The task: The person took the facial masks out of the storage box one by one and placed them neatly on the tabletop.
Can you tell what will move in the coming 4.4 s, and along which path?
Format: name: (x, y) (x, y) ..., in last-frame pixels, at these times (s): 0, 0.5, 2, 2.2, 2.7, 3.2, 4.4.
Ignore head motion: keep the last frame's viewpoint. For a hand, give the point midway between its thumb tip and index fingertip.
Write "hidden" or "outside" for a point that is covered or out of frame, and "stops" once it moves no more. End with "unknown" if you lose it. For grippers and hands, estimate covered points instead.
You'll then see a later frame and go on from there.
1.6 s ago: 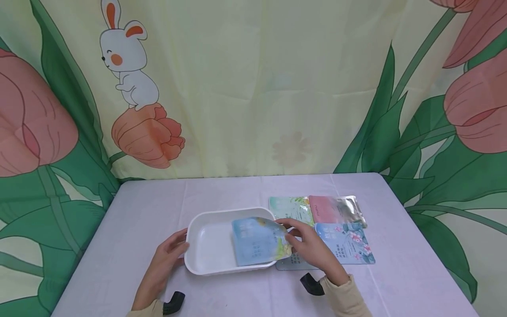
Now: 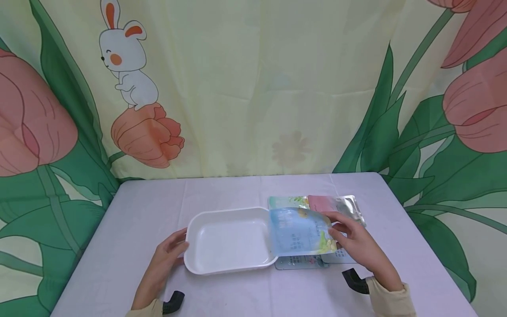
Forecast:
light blue facial mask packet with yellow flowers: (303, 232) (312, 238) (312, 269) (310, 273) (306, 286) stops
right hand: (328, 223) (337, 228) (332, 258) (331, 263) (327, 274) (329, 276) (314, 233)

